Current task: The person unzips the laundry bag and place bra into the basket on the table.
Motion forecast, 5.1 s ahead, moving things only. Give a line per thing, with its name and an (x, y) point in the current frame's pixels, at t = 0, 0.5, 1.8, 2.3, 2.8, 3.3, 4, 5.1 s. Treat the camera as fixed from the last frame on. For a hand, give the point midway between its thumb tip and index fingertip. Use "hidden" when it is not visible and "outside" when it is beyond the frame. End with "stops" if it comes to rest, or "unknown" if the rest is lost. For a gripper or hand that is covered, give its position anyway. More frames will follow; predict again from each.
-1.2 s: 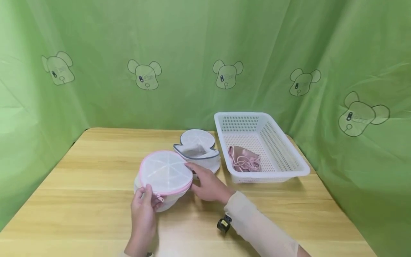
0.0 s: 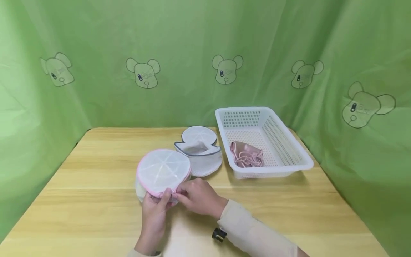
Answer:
left hand: (178, 185) (178, 185) (176, 186) (174, 187) (174, 188) (173, 189) (171, 191) (166, 192)
right hand: (186, 196) (186, 195) (190, 193) (196, 190) (197, 188) (200, 185) (204, 182) (208, 179)

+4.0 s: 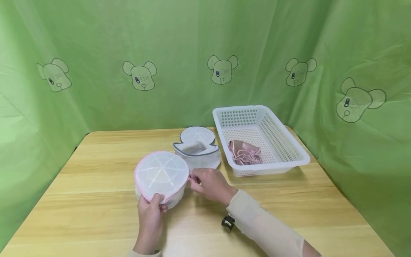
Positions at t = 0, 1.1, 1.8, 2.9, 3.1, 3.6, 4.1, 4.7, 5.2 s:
left hand: (172, 191) (167, 193) (166, 193) (163, 187) (165, 194) (178, 185) (174, 183) stops
right hand: (204, 181) (208, 178) (208, 172) (204, 174) (200, 177) (195, 183) (186, 194) stops

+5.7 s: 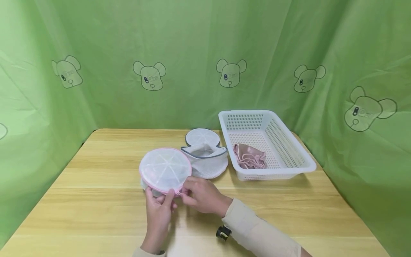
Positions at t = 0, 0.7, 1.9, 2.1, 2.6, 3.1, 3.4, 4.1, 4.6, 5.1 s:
left hand: (176, 184) (173, 184) (169, 186) (168, 187) (167, 187) (167, 188) (167, 188) (167, 189) (168, 189) (165, 185)
right hand: (195, 194) (201, 190) (208, 185) (208, 185) (210, 183) (211, 182) (211, 181) (213, 178) stops

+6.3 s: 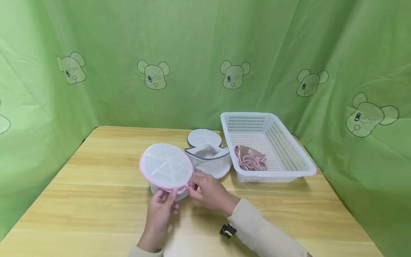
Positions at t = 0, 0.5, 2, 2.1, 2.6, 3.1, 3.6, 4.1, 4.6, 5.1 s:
white mesh laundry bag with pink zipper: (166, 171) (165, 173) (166, 173) (166, 173) (166, 173) (167, 174) (168, 174) (169, 176) (171, 177) (172, 178)
left hand: (187, 187) (188, 189) (188, 192) (187, 192) (187, 193) (186, 195) (186, 197) (185, 198) stops
right hand: (201, 189) (196, 192) (205, 189) (205, 189) (206, 188) (208, 186) (209, 185) (210, 185) (212, 181) (214, 178)

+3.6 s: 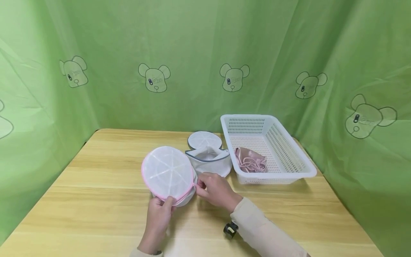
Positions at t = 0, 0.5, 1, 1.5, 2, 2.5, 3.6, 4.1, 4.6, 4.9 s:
white mesh laundry bag with pink zipper: (169, 176) (170, 178) (172, 179) (173, 180) (175, 181) (176, 181) (176, 176) stops
left hand: (186, 199) (185, 200) (184, 201) (184, 202) (182, 205) (182, 204) (178, 189) (180, 190) (178, 186) (178, 185)
right hand: (209, 187) (210, 186) (212, 183) (215, 180) (216, 177) (218, 175) (217, 177) (212, 182) (207, 189) (205, 192)

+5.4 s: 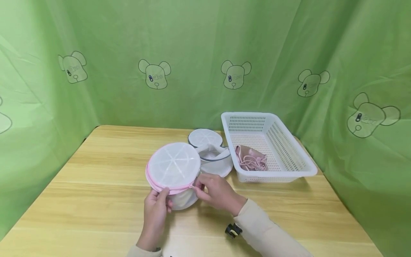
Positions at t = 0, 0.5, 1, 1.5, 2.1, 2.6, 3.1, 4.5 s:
left hand: (180, 187) (181, 188) (183, 191) (183, 191) (191, 193) (197, 195) (196, 198) (163, 182)
right hand: (206, 188) (210, 184) (212, 181) (213, 178) (214, 171) (189, 182) (174, 186) (194, 189)

